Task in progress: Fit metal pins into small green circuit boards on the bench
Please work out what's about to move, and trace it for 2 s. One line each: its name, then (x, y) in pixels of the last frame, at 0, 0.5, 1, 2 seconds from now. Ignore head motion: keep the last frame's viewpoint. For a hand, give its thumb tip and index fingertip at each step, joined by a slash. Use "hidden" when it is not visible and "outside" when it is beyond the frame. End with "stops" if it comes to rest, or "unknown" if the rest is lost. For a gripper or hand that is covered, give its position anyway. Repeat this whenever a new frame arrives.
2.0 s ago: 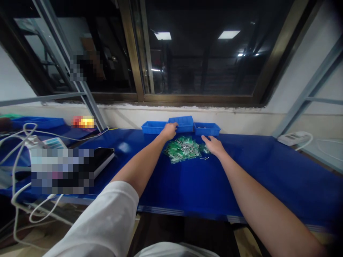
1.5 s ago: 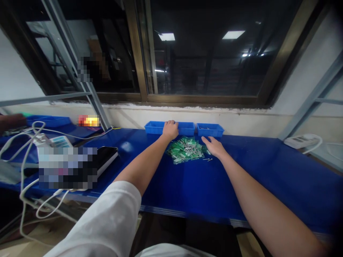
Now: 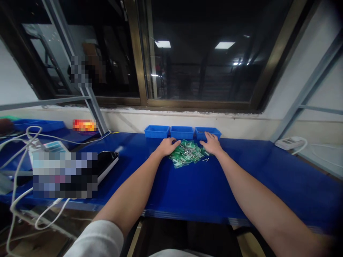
left hand: (181, 141)/(178, 143) (177, 139)/(175, 140) (196, 164)/(193, 143) (199, 165)/(195, 146)
right hand: (201, 141)/(205, 132) (207, 140)/(209, 135) (210, 138)/(221, 132) (207, 135)/(212, 130)

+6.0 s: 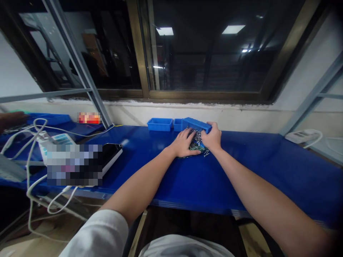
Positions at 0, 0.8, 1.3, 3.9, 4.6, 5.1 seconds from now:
blue plastic bin: (197, 126) (195, 127) (189, 129) (219, 130) (210, 128) (210, 126)
left hand: (201, 154)/(197, 132) (200, 154)/(195, 133) (199, 154)/(195, 135) (177, 129)/(170, 123) stops
right hand: (204, 131)/(207, 123) (203, 134)/(205, 122) (198, 137)/(197, 124) (223, 132)/(231, 124) (208, 139)/(213, 126) (207, 132)/(216, 125)

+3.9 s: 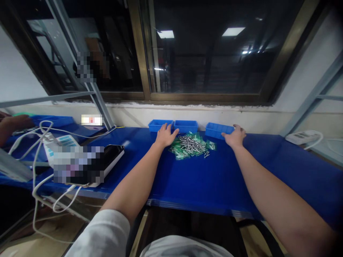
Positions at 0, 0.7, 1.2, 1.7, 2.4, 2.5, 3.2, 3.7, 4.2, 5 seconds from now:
blue plastic bin: (219, 131) (210, 129) stops
left hand: (178, 130)/(171, 125) (176, 131)/(168, 125) (175, 130)/(169, 125) (174, 131)/(166, 125) (196, 151)/(192, 135) (196, 151)/(192, 135) (191, 144)/(190, 137) (192, 147)/(189, 137) (192, 149)/(190, 138) (185, 137)/(186, 139)
right hand: (223, 133)/(231, 126) (208, 140)/(213, 128) (207, 133)/(216, 126) (208, 133)/(217, 126) (191, 144)/(193, 134) (191, 143)/(193, 135) (194, 139)/(192, 133) (190, 150)/(192, 132) (191, 151)/(190, 136) (199, 141)/(199, 137)

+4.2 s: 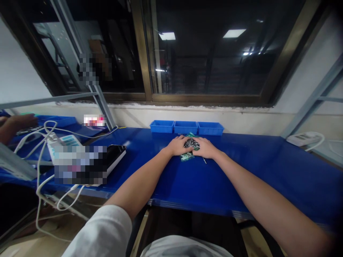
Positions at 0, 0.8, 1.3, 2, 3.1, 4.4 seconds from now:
left hand: (193, 150)/(191, 138) (186, 138)/(187, 139) (195, 150)/(192, 138) (186, 139)/(187, 135) (192, 156)/(192, 138) (176, 136)/(181, 131)
right hand: (192, 152)/(191, 137) (200, 142)/(199, 137) (195, 150)/(194, 137) (201, 136)/(202, 136) (198, 150)/(195, 135) (201, 135)/(198, 136)

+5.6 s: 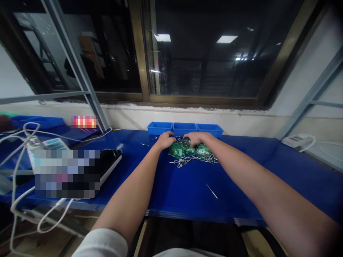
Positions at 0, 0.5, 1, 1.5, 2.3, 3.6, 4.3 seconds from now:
pile of green circuit boards and metal pins: (188, 150) (192, 151) (195, 151) (196, 151) (197, 151) (191, 150) (193, 150)
left hand: (174, 140)/(174, 135) (180, 140)/(182, 137) (181, 140)/(182, 137) (179, 140)/(180, 137) (190, 136)/(184, 125) (184, 145)/(177, 134) unknown
right hand: (192, 147)/(182, 140) (193, 142)/(187, 137) (194, 140)/(184, 134) (198, 141)/(192, 136) (221, 163)/(217, 137) (202, 142)/(204, 138) (209, 137)/(209, 132)

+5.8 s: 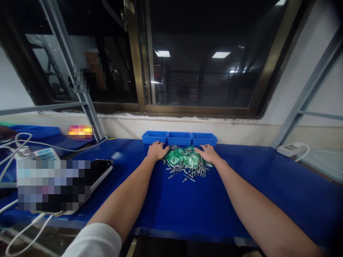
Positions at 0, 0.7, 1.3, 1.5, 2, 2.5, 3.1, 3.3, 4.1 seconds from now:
left hand: (169, 146)/(165, 145) (174, 147)/(170, 149) (173, 145)/(170, 150) (175, 147)/(173, 151) (173, 146)/(173, 146) (174, 148)/(174, 147) (173, 146)/(172, 145) (175, 149)/(173, 147) (179, 152)/(174, 147)
right hand: (196, 148)/(201, 144) (190, 150)/(193, 147) (192, 148)/(194, 146) (192, 149)/(194, 146) (189, 147)/(191, 142) (184, 146)/(188, 148) (191, 144)/(193, 149) (200, 147)/(200, 149) (195, 155)/(198, 149)

